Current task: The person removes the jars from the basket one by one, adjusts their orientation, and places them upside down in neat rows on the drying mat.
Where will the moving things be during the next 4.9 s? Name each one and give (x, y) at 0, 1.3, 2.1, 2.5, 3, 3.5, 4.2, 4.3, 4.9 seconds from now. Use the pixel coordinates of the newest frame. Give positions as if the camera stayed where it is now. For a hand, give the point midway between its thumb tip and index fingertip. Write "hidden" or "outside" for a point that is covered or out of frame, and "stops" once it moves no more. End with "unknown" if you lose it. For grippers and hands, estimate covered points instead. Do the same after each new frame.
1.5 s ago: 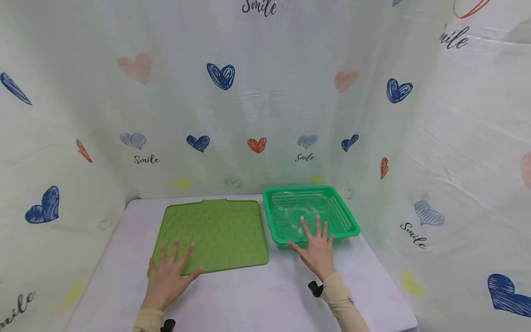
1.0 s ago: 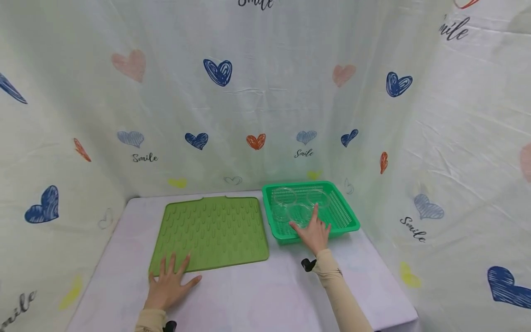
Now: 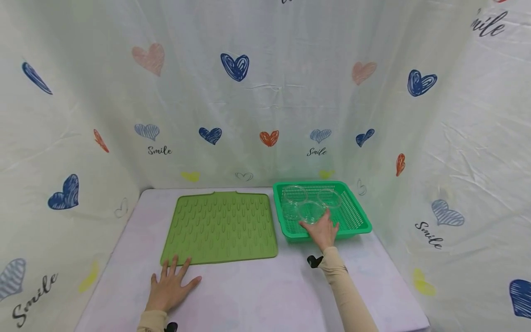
clear plastic jar: (309, 216) (310, 212) (295, 210) (284, 214) (267, 224) (262, 226) (256, 229) stops
right hand: (312, 216) (311, 211) (296, 208) (279, 216) (261, 227) (255, 230) (250, 234) (250, 235) (254, 230)

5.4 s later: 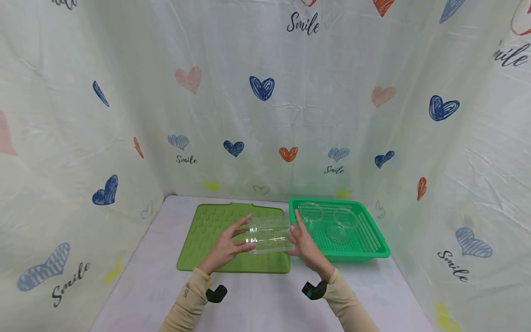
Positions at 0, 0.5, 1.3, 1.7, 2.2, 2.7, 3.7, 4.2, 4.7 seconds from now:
clear plastic jar: (268, 235) (268, 236) (261, 231) (250, 224) (231, 212) (217, 212) (207, 211) stops
left hand: (249, 233) (248, 234) (231, 237) (205, 259) (197, 277) (198, 275) (201, 270) (202, 269) (205, 268)
right hand: (290, 220) (286, 230) (276, 224) (264, 216) (236, 204) (216, 205) (208, 212) (213, 210) (228, 211)

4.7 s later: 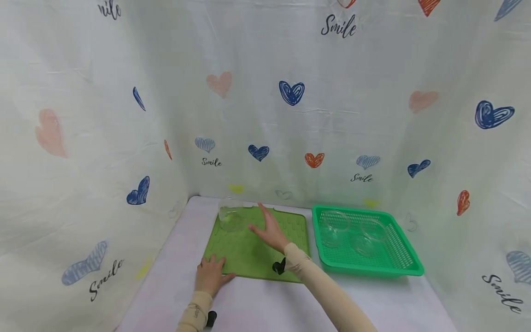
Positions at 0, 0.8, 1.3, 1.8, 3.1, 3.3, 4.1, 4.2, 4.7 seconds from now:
right hand: (251, 215) (297, 244) (329, 257) (351, 249) (343, 232) (343, 232) (334, 227) stops

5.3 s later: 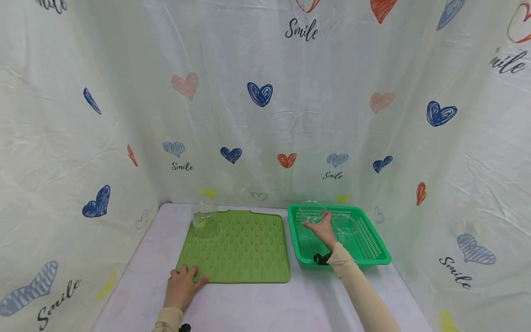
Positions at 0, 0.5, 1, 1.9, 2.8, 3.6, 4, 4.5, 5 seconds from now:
clear plastic jar: (312, 217) (311, 210) (301, 204) (279, 219) (273, 227) (272, 230) (273, 231) (277, 231) (280, 232)
left hand: (198, 278) (197, 279) (197, 278) (197, 278) (230, 212) (268, 228) (267, 228) (264, 226) (262, 226)
right hand: (313, 218) (313, 211) (302, 205) (279, 218) (272, 227) (273, 232) (272, 234) (279, 225) (304, 208)

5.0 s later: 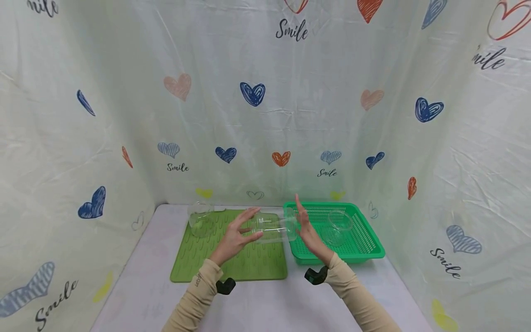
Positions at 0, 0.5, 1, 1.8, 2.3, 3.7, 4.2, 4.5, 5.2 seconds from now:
clear plastic jar: (275, 228) (273, 228) (271, 229) (275, 221) (269, 218) (235, 217) stops
left hand: (258, 223) (255, 224) (252, 225) (198, 269) (199, 286) (202, 284) stops
right hand: (298, 204) (289, 214) (284, 217) (291, 208) (279, 206) (231, 214) (226, 216) stops

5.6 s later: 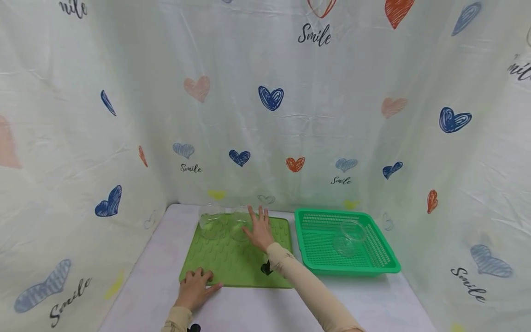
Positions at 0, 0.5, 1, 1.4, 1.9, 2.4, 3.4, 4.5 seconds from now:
right hand: (242, 218) (256, 219) (276, 226) (294, 241) (333, 236) (359, 236) (354, 241) (353, 236)

